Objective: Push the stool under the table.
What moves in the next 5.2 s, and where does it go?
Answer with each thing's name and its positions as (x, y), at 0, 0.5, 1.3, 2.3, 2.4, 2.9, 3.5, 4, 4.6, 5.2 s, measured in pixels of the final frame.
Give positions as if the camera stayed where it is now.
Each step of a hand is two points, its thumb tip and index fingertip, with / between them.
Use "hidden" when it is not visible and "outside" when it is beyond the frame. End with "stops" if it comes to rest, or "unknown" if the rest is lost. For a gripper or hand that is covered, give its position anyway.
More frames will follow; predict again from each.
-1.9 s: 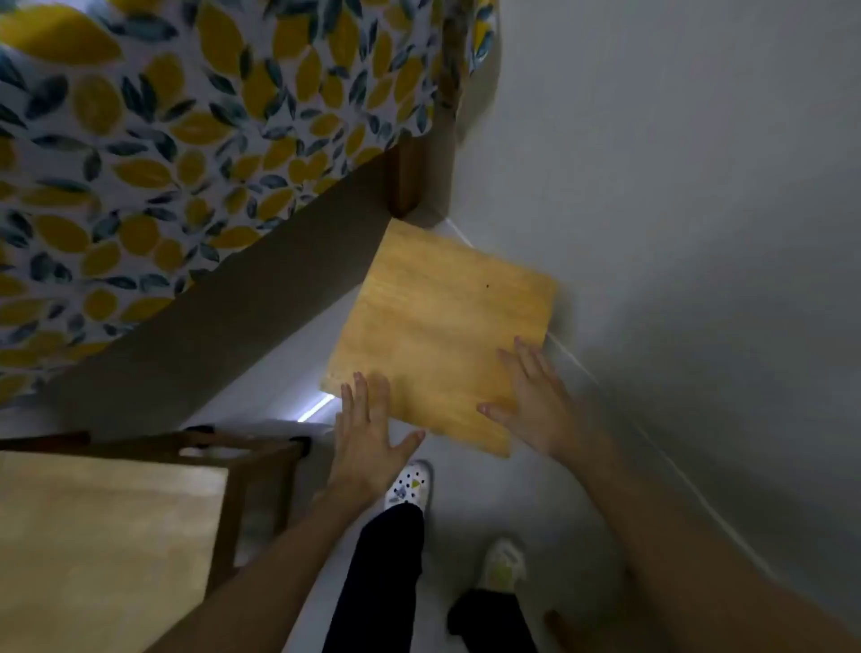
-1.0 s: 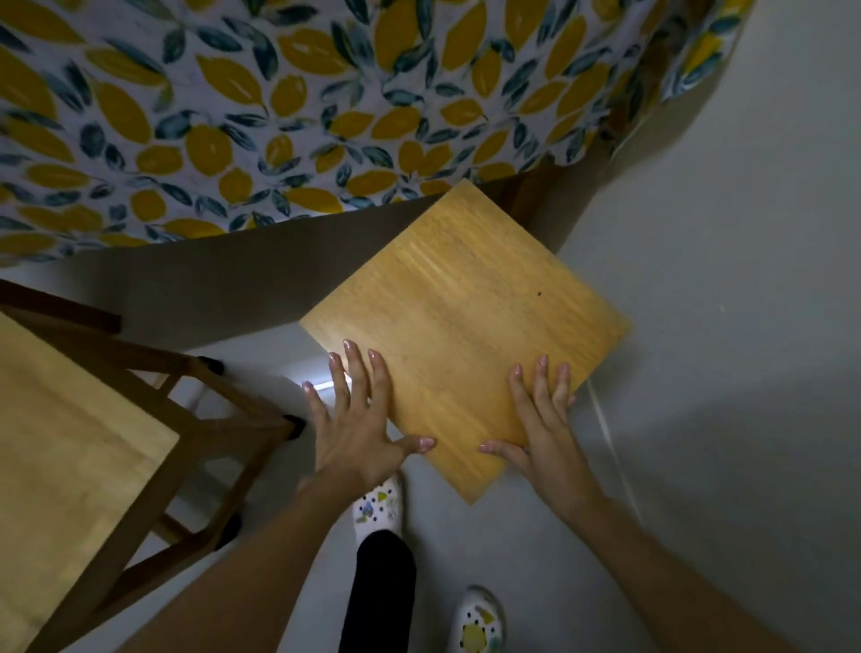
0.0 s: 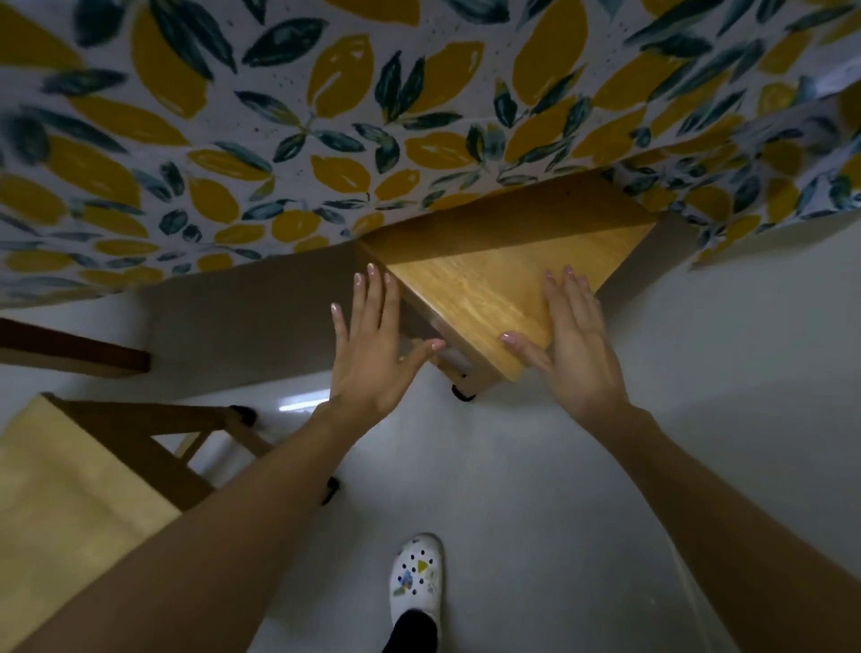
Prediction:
light square wooden stool: (67, 512) (67, 512) (206, 470) (220, 317) (223, 319) (246, 355) (246, 355) hidden hidden hidden
left hand: (442, 334)/(387, 268) outside/(83, 581) outside (16, 437)/outside outside unknown
right hand: (505, 331)/(548, 270) (278, 634)/(327, 510) outside/(101, 634) (59, 402)/(128, 307) (34, 392)/(114, 301) unknown

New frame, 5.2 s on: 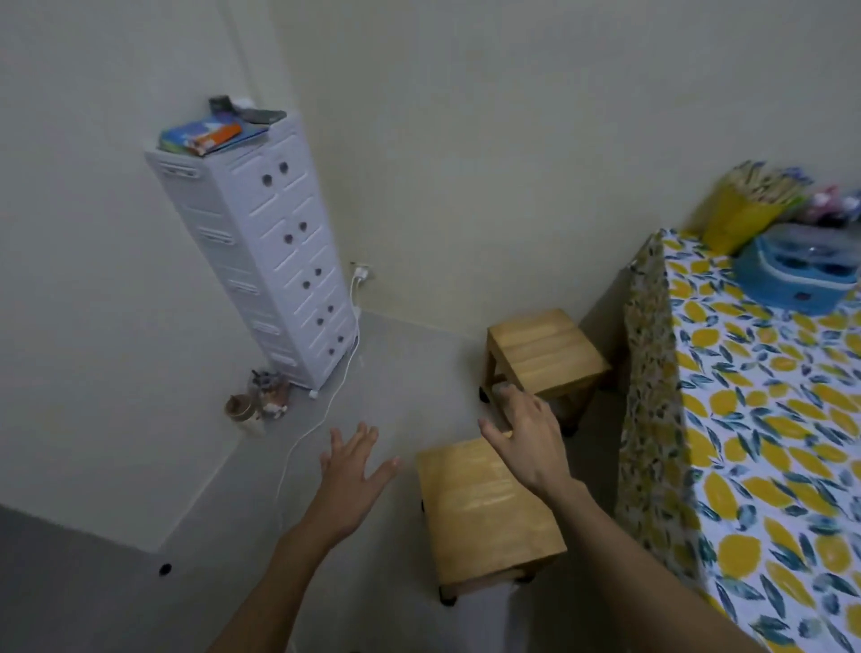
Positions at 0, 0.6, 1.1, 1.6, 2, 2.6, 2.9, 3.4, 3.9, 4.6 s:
square wooden stool: (548, 350) (548, 350) (548, 350) (544, 347) (557, 353) (610, 355) stops
glossy square wooden stool: (487, 509) (487, 509) (487, 509) (487, 509) (487, 509) (487, 509) (487, 509) (487, 509) (477, 532) (554, 569)
left hand: (395, 454)/(374, 421) (391, 310)/(397, 292) (462, 296)/(473, 287) (497, 336)/(511, 325) (510, 342)/(523, 336) (573, 358)/(580, 345) (574, 360)/(582, 344) (520, 388)/(537, 374) (450, 444)/(485, 440) (497, 476)/(534, 461)
right hand: (482, 417)/(500, 391) (450, 319)/(475, 319) (496, 320)/(517, 328) (506, 347)/(529, 358) (520, 349)/(543, 362) (588, 364)/(614, 368) (590, 366)/(616, 368) (533, 407)/(556, 421) (442, 468)/(460, 495) (493, 494)/(518, 522)

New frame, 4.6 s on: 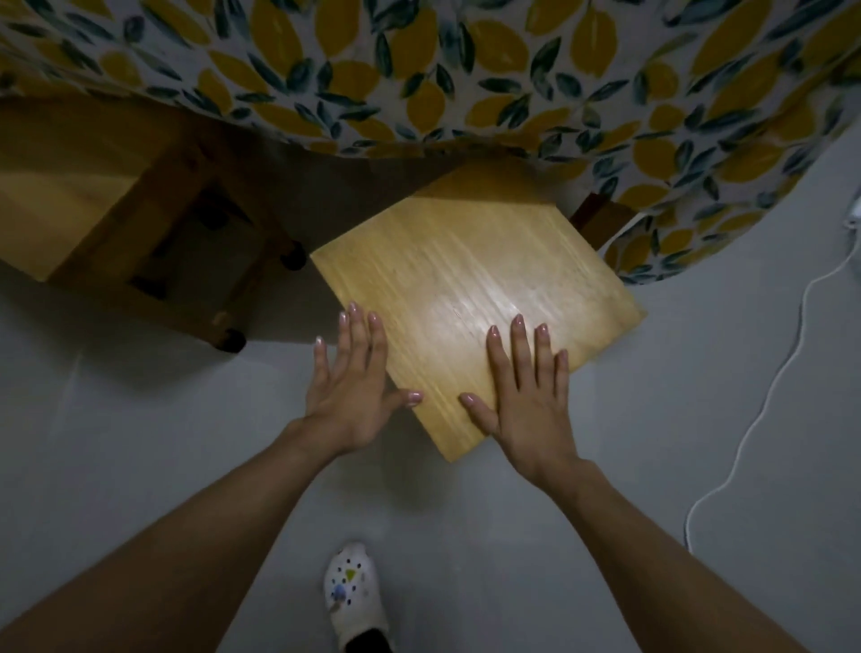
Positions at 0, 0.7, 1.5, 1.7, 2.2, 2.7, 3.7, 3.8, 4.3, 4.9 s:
square wooden stool: (67, 175) (67, 175) (67, 175) (70, 188) (113, 190) (111, 195) (122, 193) (119, 194) (82, 211) (82, 211)
glossy square wooden stool: (474, 299) (479, 217) (580, 265) (580, 265) (580, 265) (580, 265) (580, 265) (580, 265) (580, 265) (477, 173)
left hand: (422, 388)/(370, 312) (432, 226)/(386, 162) (71, 201)/(69, 166) outside outside outside outside outside (171, 201)/(150, 132) (393, 204)/(396, 155)
right hand: (465, 390)/(497, 334) (467, 226)/(492, 175) (167, 261)/(214, 211) outside/(47, 207) outside/(38, 208) (49, 249)/(59, 188) (10, 205)/(38, 149) outside/(36, 144) (237, 205)/(315, 169) (408, 232)/(470, 194)

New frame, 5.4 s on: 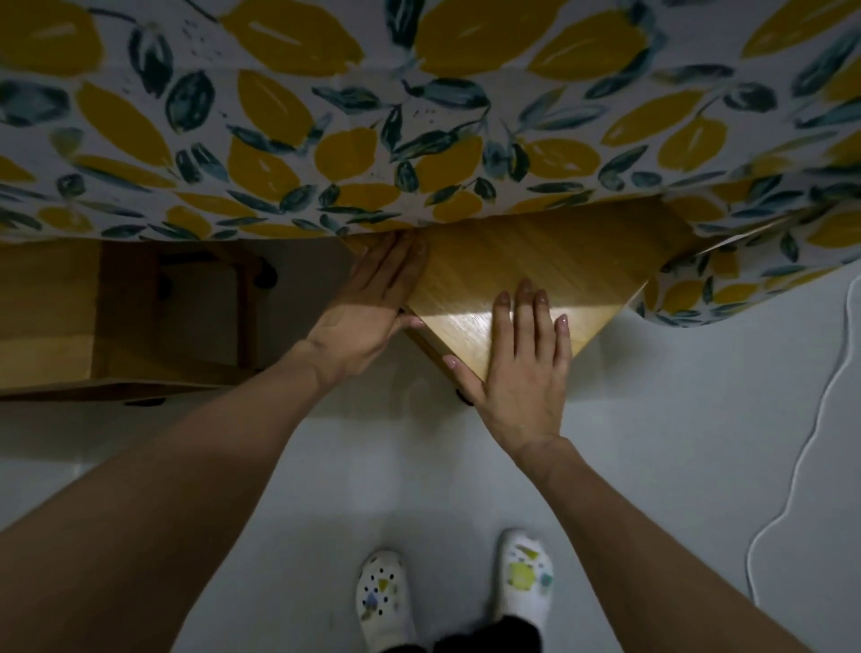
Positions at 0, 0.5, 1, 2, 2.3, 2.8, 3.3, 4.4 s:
glossy square wooden stool: (518, 276) (528, 296) (583, 292) (635, 297) (844, 234) (844, 234) (844, 234) hidden
left hand: (423, 320)/(417, 257) (502, 387)/(459, 332) (553, 380)/(514, 316) (595, 358)/(552, 293) outside unknown
right hand: (452, 347)/(510, 301) (546, 406)/(564, 325) (636, 388)/(633, 307) (701, 362)/(697, 274) outside unknown

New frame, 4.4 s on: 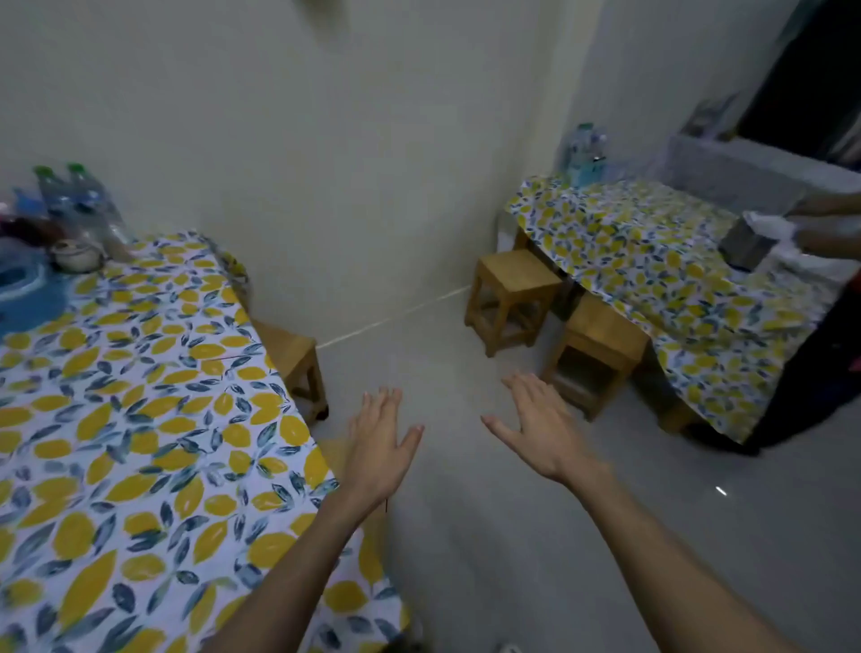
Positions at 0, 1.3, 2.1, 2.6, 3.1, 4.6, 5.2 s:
square wooden stool: (280, 353) (280, 353) (269, 353) (268, 364) (288, 366) (248, 363) (261, 381)
left hand: (417, 419)/(393, 384) (338, 271)/(308, 277) (296, 362)/(273, 367) (300, 361)/(280, 369) (332, 339)/(318, 350) (294, 337)/(276, 349) (355, 430)/(339, 446)
right hand: (485, 410)/(505, 373) (346, 229)/(321, 227) (309, 354)/(280, 350) (307, 356)/(282, 354) (327, 330)/(305, 335) (286, 324)/(258, 327) (357, 404)/(322, 409)

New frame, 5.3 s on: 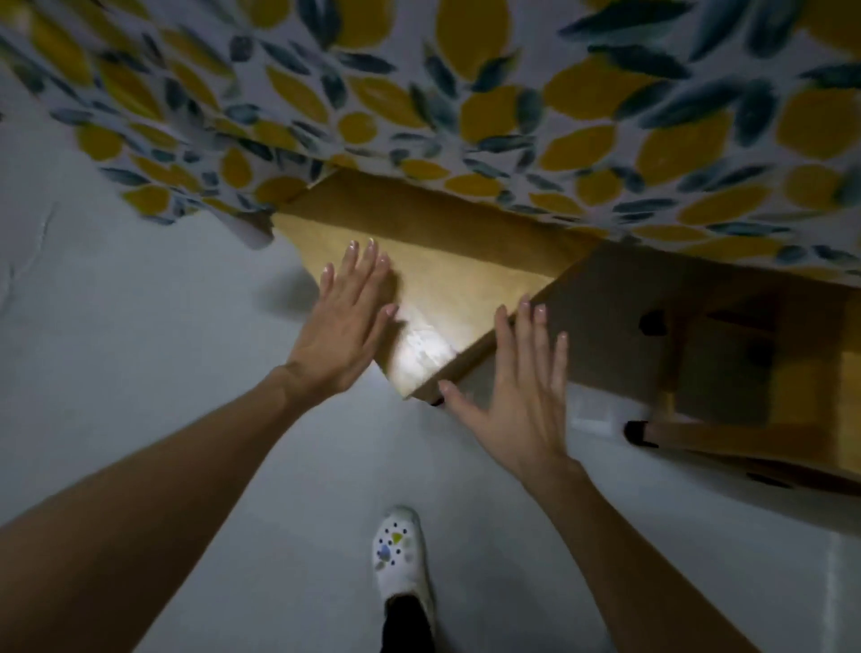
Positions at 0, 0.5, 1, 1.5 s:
light square wooden stool: (430, 269) (433, 264) (412, 291) (387, 270)
left hand: (390, 305)/(383, 255) (348, 270)/(339, 223) (343, 367)/(317, 327) (328, 335)/(292, 276)
right hand: (446, 381)/(505, 310) (374, 356)/(413, 283) (415, 425)/(412, 333) (363, 371)/(390, 298)

